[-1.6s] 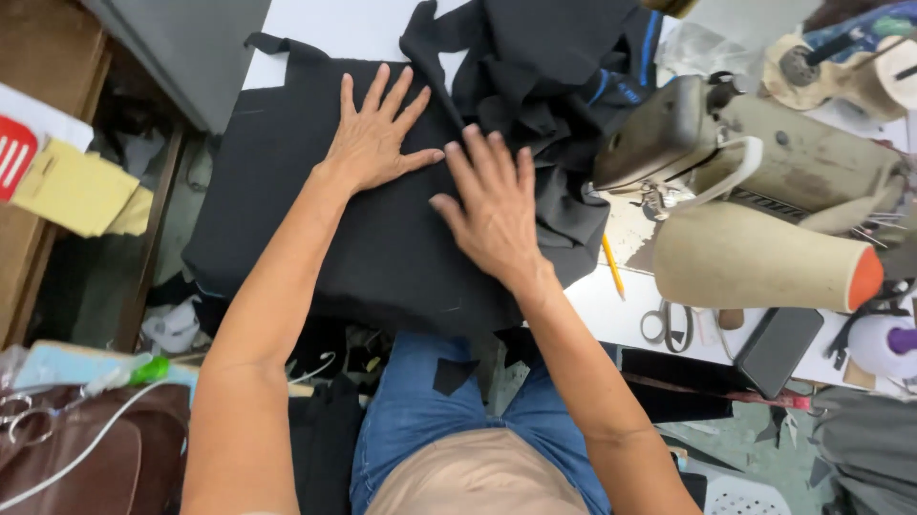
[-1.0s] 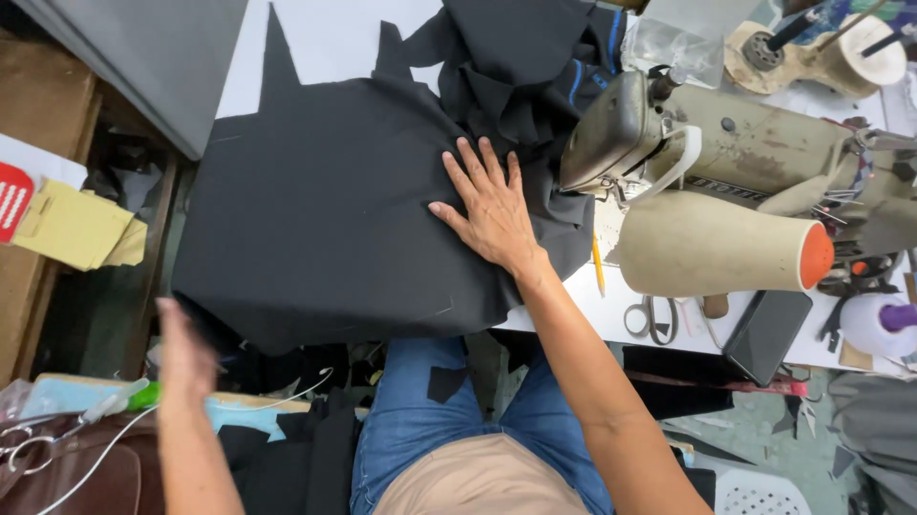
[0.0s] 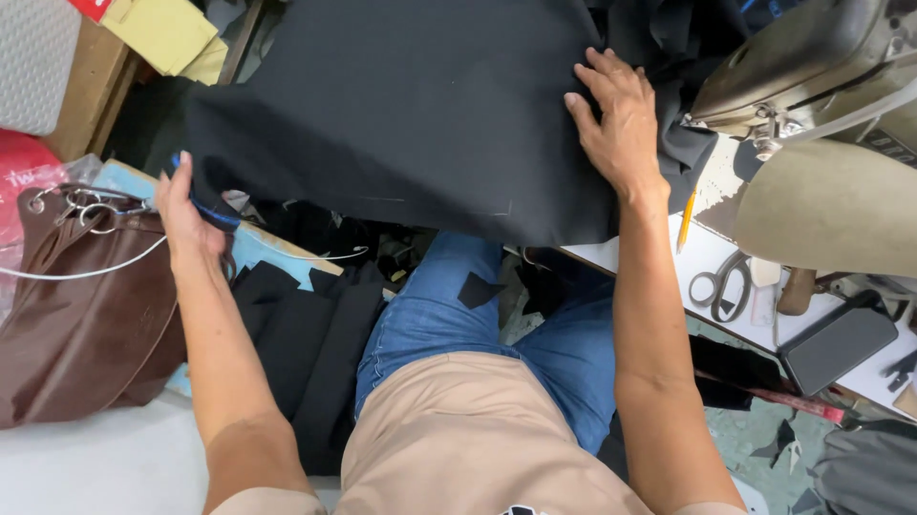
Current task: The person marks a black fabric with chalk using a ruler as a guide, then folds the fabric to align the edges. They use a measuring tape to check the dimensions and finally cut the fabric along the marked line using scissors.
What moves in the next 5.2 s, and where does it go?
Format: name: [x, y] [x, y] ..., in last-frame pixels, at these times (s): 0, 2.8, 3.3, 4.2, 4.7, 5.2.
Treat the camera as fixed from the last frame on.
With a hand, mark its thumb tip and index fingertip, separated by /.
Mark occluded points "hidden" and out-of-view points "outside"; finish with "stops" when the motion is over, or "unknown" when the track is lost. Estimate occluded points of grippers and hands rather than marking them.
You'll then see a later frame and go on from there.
black fabric with blue selvedge: [451, 114] [511, 110] [504, 108] [500, 105] [502, 106] [515, 103]
right hand: [571, 97]/[576, 67] [547, 206]/[554, 180] [590, 134]/[598, 110] [596, 139]/[595, 114] [604, 136]/[591, 121] [596, 137]/[589, 124]

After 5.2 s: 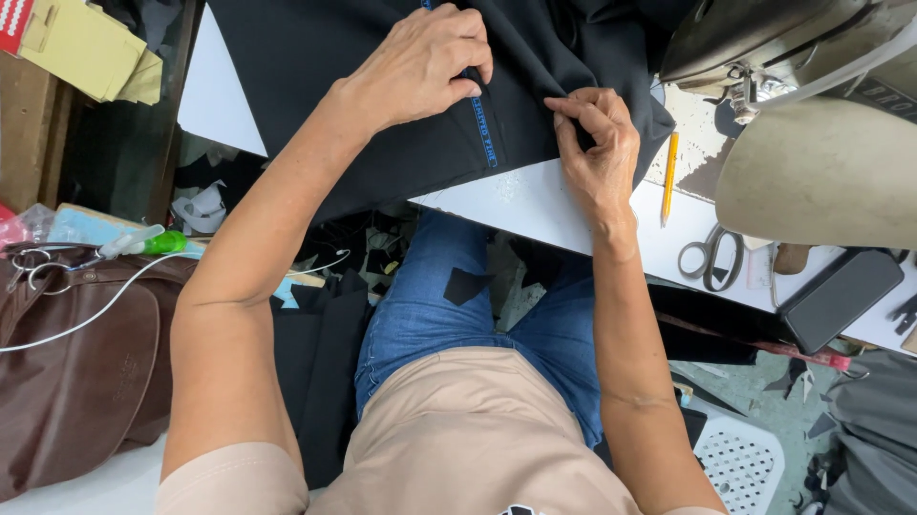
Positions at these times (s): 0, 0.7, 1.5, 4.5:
black fabric with blue selvedge: [466, 86] [467, 92] [468, 100] [459, 59]
left hand: [477, 85]/[478, 79] [491, 90]/[487, 93] [502, 105]/[493, 100] unknown
right hand: [559, 113]/[549, 99] [555, 114]/[546, 103] [558, 112]/[548, 102] [423, 247]/[466, 146]

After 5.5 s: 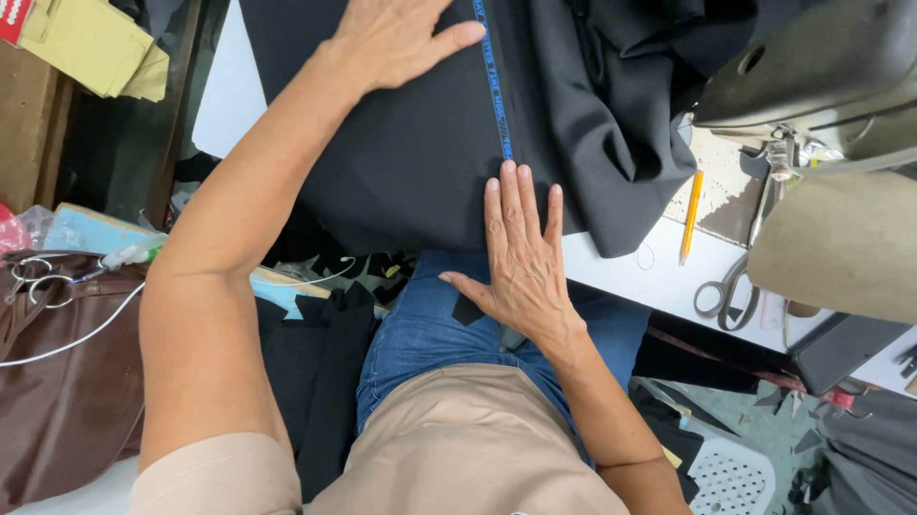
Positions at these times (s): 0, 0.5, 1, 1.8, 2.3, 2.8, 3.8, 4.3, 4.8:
black fabric with blue selvedge: [494, 107] [494, 134] [487, 147] [492, 219] [492, 219] [492, 219] [492, 219] [503, 174] [497, 141]
white tailor's chalk: [771, 312] [771, 312] [771, 312] [786, 284] [793, 261] [820, 286] [657, 228] [563, 194] [553, 193]
right hand: [438, 270]/[489, 180] [430, 260]/[484, 172] [433, 265]/[485, 181] [747, 290]/[755, 276] [778, 248]/[802, 249] [816, 276]/[823, 266] [602, 267]/[589, 250] [567, 189]/[521, 190] [562, 183]/[513, 190]

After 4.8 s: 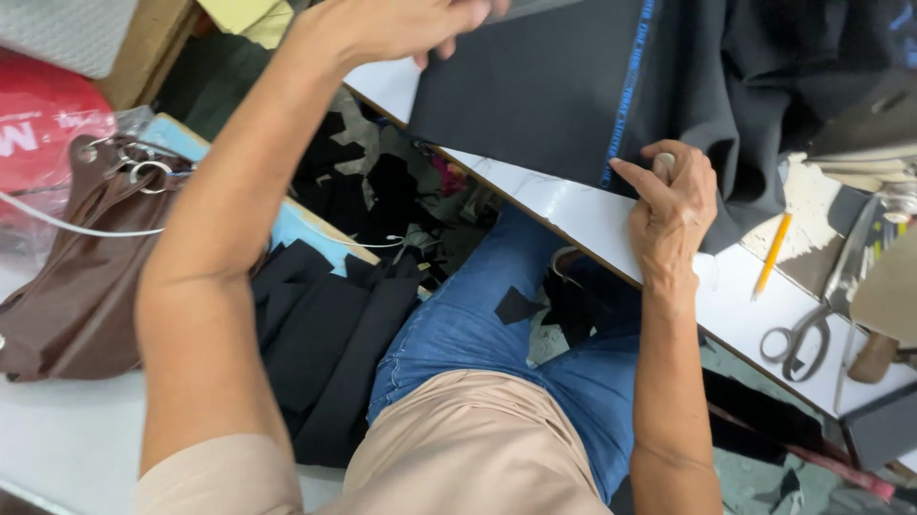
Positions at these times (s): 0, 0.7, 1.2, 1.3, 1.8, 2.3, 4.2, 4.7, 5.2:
white tailor's chalk: [663, 166] [694, 159] [692, 158] [688, 156] [678, 158] [674, 158] [680, 152] [681, 143] [677, 152]
clear plastic ruler: [523, 9] [496, 116] [495, 118] [495, 119] [503, 116] [501, 116] [523, 16] outside outside
left hand: [478, 10]/[494, 10] [486, 109]/[509, 108] [491, 108]/[509, 103] [487, 109]/[507, 103] [483, 109]/[509, 106] [483, 109]/[507, 106] [499, 7]/[521, 7] unknown
right hand: [669, 162]/[617, 161] [681, 165]/[636, 153] [679, 162]/[635, 153] [684, 155]/[632, 155] [678, 180]/[635, 154] [675, 174]/[632, 153] [669, 178]/[621, 166] [674, 155]/[618, 171] [673, 165]/[622, 175]

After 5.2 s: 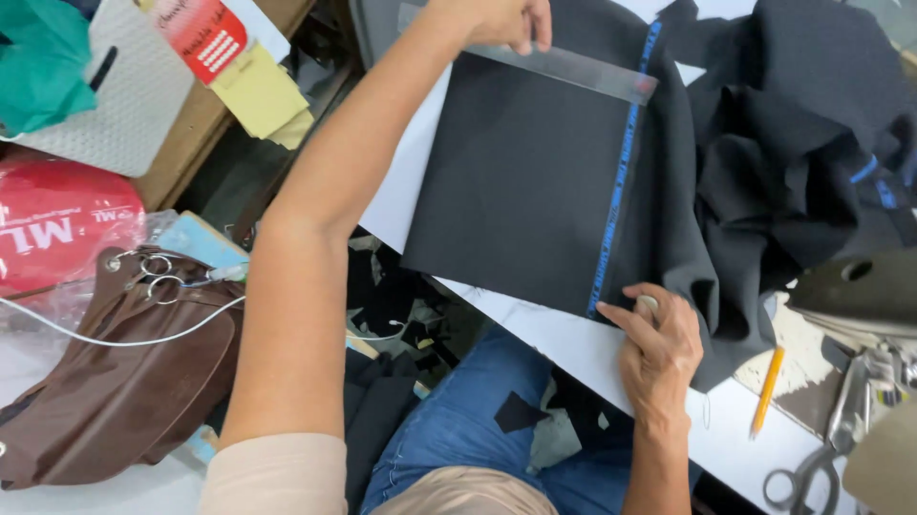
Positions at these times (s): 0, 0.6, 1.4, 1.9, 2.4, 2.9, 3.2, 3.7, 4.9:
black fabric with blue selvedge: [645, 172] [645, 172] [625, 195] [606, 201] stops
white tailor's chalk: [646, 308] [640, 310] [626, 332] [622, 339] [622, 335] [620, 335] [619, 330] hidden hidden
clear plastic ruler: [530, 56] [528, 60] [502, 94] [495, 102] [490, 96] [494, 98] [502, 98] [512, 310] hidden
left hand: [524, 51]/[545, 50] [518, 58]/[542, 53] [486, 85]/[508, 82] [478, 96]/[501, 92] [482, 92]/[504, 87] [480, 91]/[507, 88] [488, 89]/[512, 84] [538, 340]/[568, 371] [614, 292]/[609, 222]
right hand: [650, 305]/[601, 308] [650, 319]/[603, 308] [626, 340]/[593, 338] [620, 338]/[586, 344] [627, 337]/[587, 342] [625, 332]/[588, 340] [628, 327]/[585, 331] [605, 427]/[609, 417] [891, 476]/outside

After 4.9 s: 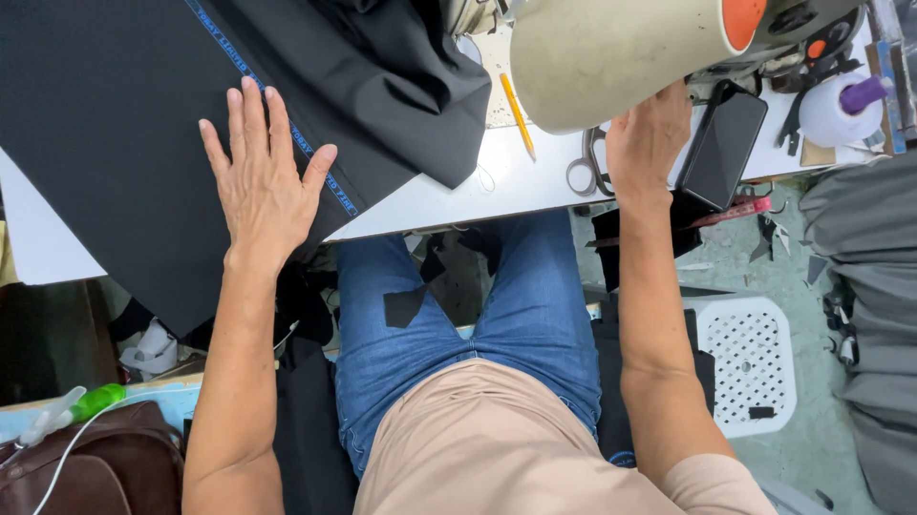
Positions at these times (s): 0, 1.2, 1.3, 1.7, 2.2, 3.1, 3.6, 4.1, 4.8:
large black-handled tailor's scissors: [593, 140] [606, 215] [595, 243] [506, 281] [463, 286] [451, 288] [453, 288] [442, 276] [411, 267]
left hand: [331, 147]/[272, 91] [328, 146]/[266, 95] [323, 144]/[263, 93] [298, 145]/[259, 100] [314, 149]/[266, 103] [317, 151]/[268, 104] [316, 150]/[266, 104] [313, 149]/[265, 104] [308, 150]/[261, 103]
right hand: [647, 106]/[645, 57] [629, 283]/[625, 271] [628, 314]/[620, 298] [556, 336]/[547, 327] [535, 308]/[506, 326] [519, 312]/[492, 328] [521, 312]/[494, 323] [510, 299]/[480, 316] [444, 323]/[442, 316]

